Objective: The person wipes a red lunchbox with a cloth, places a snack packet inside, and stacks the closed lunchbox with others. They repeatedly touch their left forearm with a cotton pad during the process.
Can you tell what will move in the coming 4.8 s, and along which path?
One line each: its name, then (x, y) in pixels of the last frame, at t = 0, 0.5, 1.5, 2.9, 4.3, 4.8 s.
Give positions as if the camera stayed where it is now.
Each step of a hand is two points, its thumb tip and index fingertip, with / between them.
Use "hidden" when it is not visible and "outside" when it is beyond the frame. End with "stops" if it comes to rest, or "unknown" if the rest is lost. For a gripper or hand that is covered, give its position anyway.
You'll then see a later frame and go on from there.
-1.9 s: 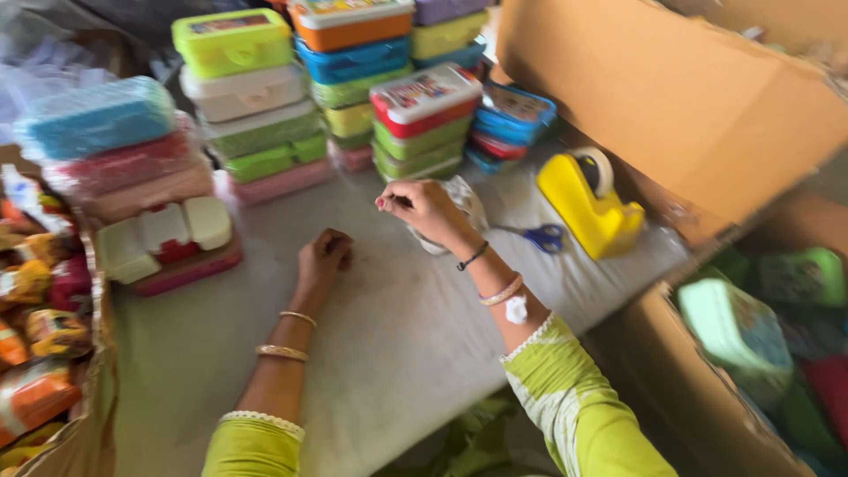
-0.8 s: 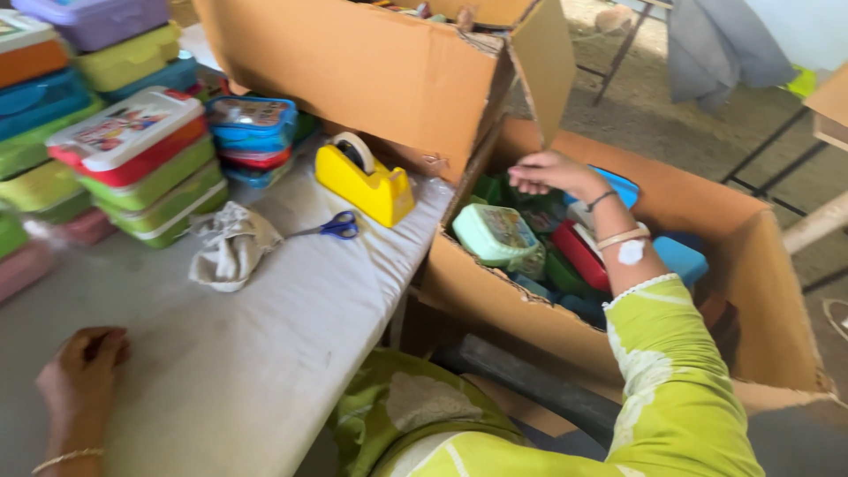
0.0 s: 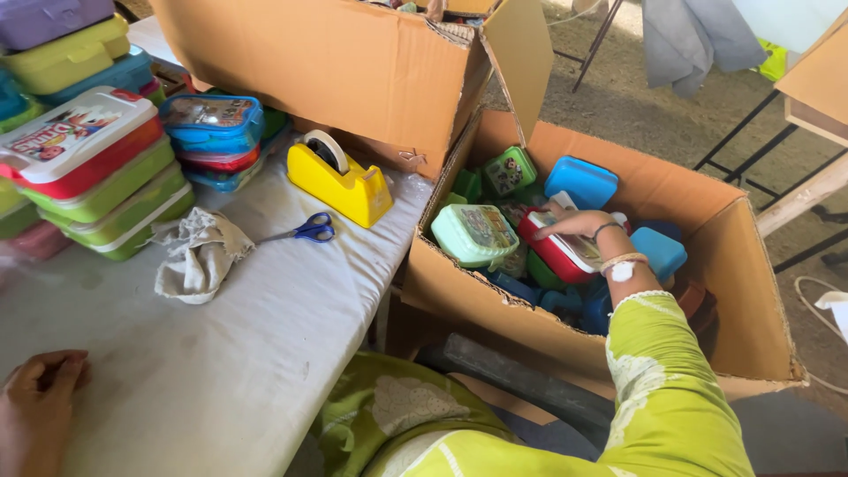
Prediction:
red lunchbox base: (555, 249) (489, 223) (92, 378) (57, 396) (107, 322) (32, 349)
white lunchbox lid with cartoon sticker: (575, 241) (493, 208) outside outside stops
off-white wiping cloth: (200, 254) (200, 254) (200, 254) (126, 351) outside (89, 285)
left hand: (73, 359)/(81, 361) (63, 355)/(63, 350) (22, 376)/(32, 351) (8, 394)/(17, 369) outside/(23, 385) outside
right hand: (536, 236)/(543, 206) (480, 205)/(448, 155) (69, 310)/(29, 285) (152, 393)/(139, 374) (3, 402)/outside (78, 304)/(55, 277)

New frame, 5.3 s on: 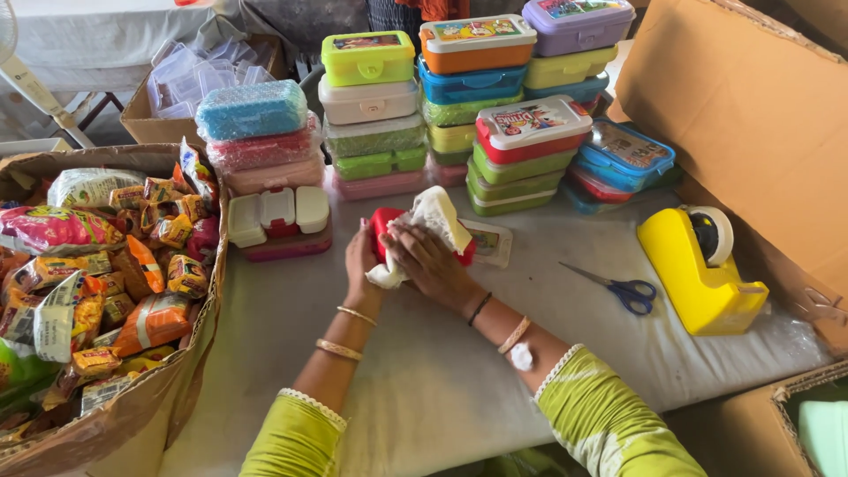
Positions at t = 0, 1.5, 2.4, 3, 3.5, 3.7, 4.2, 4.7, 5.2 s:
red lunchbox base: (408, 236) (428, 283) (427, 321) stops
white lunchbox lid with cartoon sticker: (477, 242) hidden (416, 228) (442, 230) (427, 211) (417, 197) (426, 218) (441, 221) (437, 241)
off-white wiping cloth: (427, 231) (447, 235) (425, 237) (421, 216) (407, 222) (411, 233) (453, 214) (485, 206) (412, 246)
left hand: (362, 224)/(378, 223) (384, 299)/(395, 242) (387, 233)/(391, 221) (404, 242)/(409, 219) (386, 235)/(388, 212) (370, 227)/(371, 209) (381, 231)/(387, 208) (399, 253)/(399, 239) (390, 252)/(399, 244)
right hand: (403, 263)/(385, 231) (448, 243)/(442, 226) (437, 262)/(426, 227) (412, 248)/(406, 207) (396, 269)/(387, 224) (398, 270)/(381, 231) (466, 206)/(472, 181) (505, 193)/(497, 181) (419, 253)/(410, 229)

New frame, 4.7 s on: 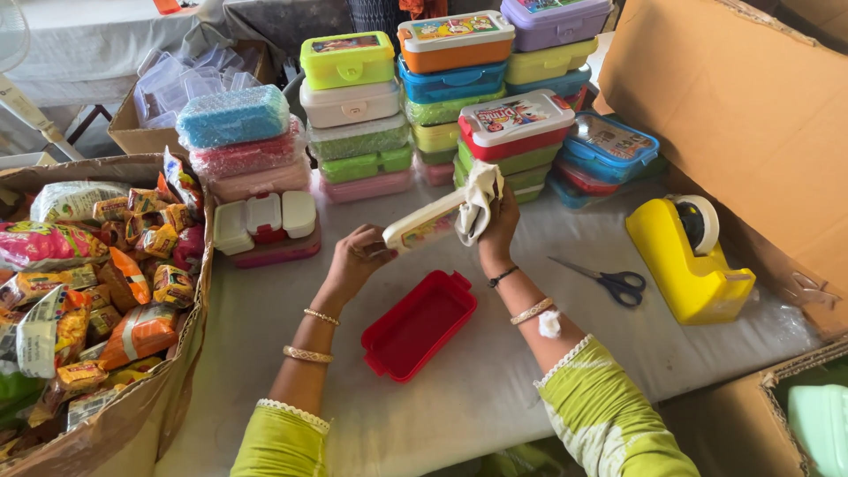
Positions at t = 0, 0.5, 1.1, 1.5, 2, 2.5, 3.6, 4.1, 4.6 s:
red lunchbox base: (419, 325) (419, 325) (419, 325) (419, 325) (419, 325) (427, 278) stops
white lunchbox lid with cartoon sticker: (432, 219) (425, 239) (422, 232) (384, 252) stops
off-white wiping cloth: (477, 201) (405, 245) (418, 238) (494, 233) (535, 246) stops
left hand: (393, 253)/(393, 239) (383, 252)/(391, 244) (385, 253)/(390, 248) (371, 252)/(378, 240) (364, 251)/(372, 245) (365, 238)/(368, 232) (137, 265)/(129, 249) (67, 222)/(67, 205) (177, 241)/(176, 232)
right hand: (496, 188)/(488, 176) (413, 252)/(403, 228) (416, 253)/(397, 236) (495, 230)/(488, 219) (432, 265)/(433, 247) (469, 240)/(469, 235) (471, 225)/(486, 220) stops

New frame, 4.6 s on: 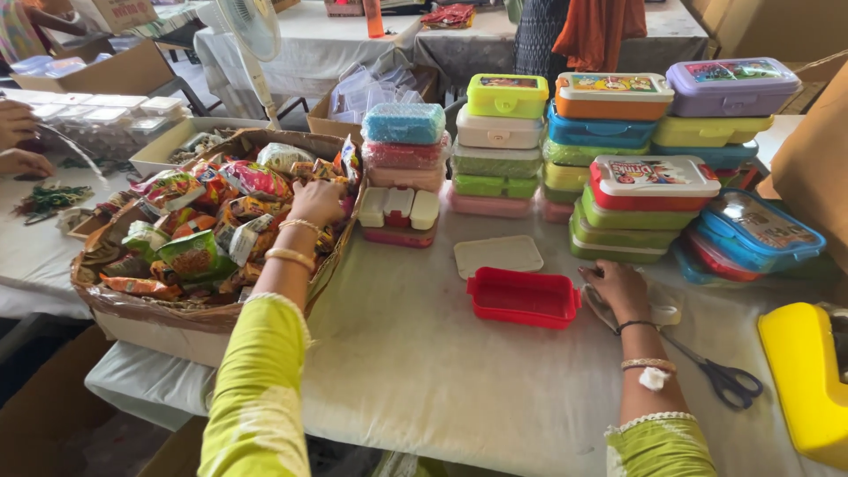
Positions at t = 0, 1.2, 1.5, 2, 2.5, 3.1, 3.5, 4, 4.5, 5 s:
off-white wiping cloth: (636, 307) (560, 235) (536, 248) (522, 252) (531, 249) (539, 249) (554, 229) (631, 284) stops
pink snack packet: (343, 208) (519, 254) (525, 245) (512, 248) (505, 278) (517, 286) (497, 261) (537, 266) (528, 291) (528, 303)
left hand: (335, 209)/(337, 202) (505, 227)/(502, 212) (527, 241)/(516, 223) (520, 238)/(524, 228) (500, 253)/(513, 247) (504, 260)/(522, 254) (478, 243)/(490, 232) (508, 258)/(515, 245) (496, 303)/(501, 289) (511, 295)/(522, 285)
right hand: (578, 270)/(596, 274) (562, 252)/(557, 232) (549, 260)/(535, 238) (528, 257)/(536, 228) (549, 259)/(530, 247) (556, 268)/(552, 255) (577, 246)/(582, 237) (570, 276)/(572, 250) (547, 311)/(539, 268) (555, 301)/(552, 295)

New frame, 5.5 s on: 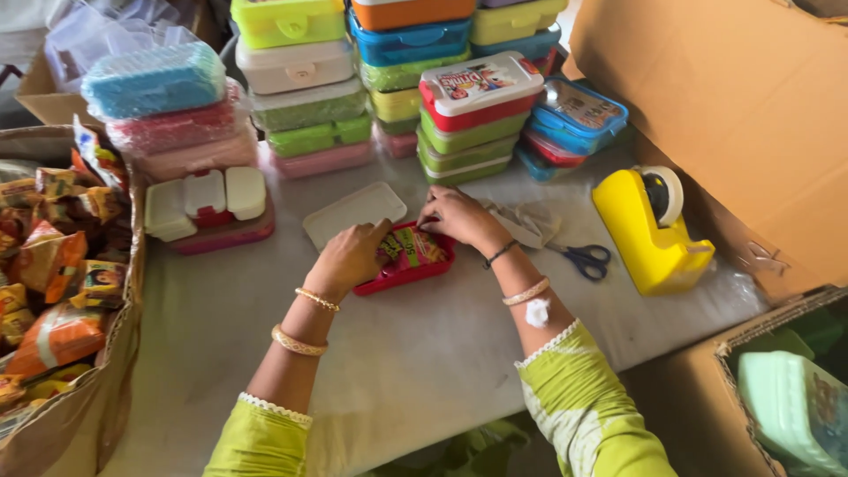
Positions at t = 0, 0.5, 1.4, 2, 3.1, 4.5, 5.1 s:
white cotton pad: (537, 313) (537, 313) (537, 313) (533, 300) (498, 276) (535, 308) (533, 311)
left hand: (391, 262)/(387, 229) (391, 256)/(397, 223) (470, 285)/(477, 271) (516, 307)/(517, 296) (484, 274)/(481, 275) (526, 325)/(535, 310) (526, 326)/(534, 313)
right hand: (423, 232)/(422, 224) (414, 205)/(428, 205) (412, 222)/(423, 219) stops

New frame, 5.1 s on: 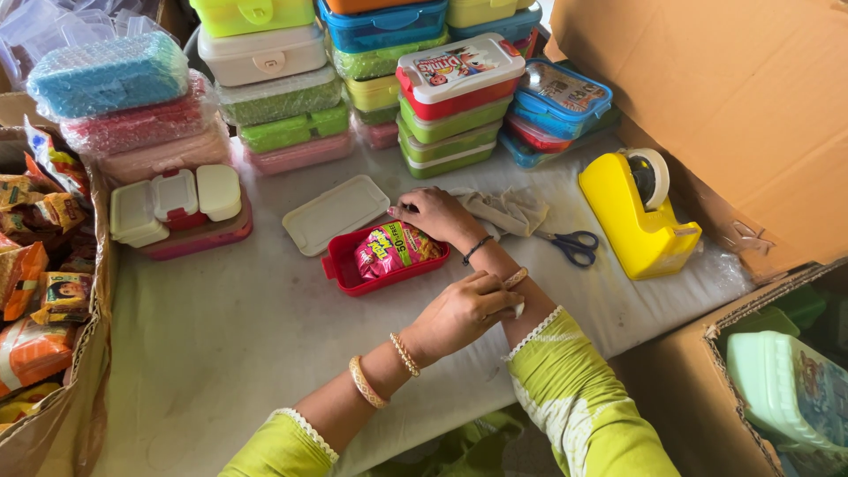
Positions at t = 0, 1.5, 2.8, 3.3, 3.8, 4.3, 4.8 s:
white cotton pad: (517, 309) (507, 301) (513, 301) (520, 307) (449, 240) (479, 270) (485, 288)
left hand: (510, 316)/(518, 303) (504, 302)/(509, 291) (493, 314)/(513, 297) (512, 319)/(519, 306) (442, 246)/(442, 239) (470, 271)/(470, 265) (476, 286)/(478, 281)

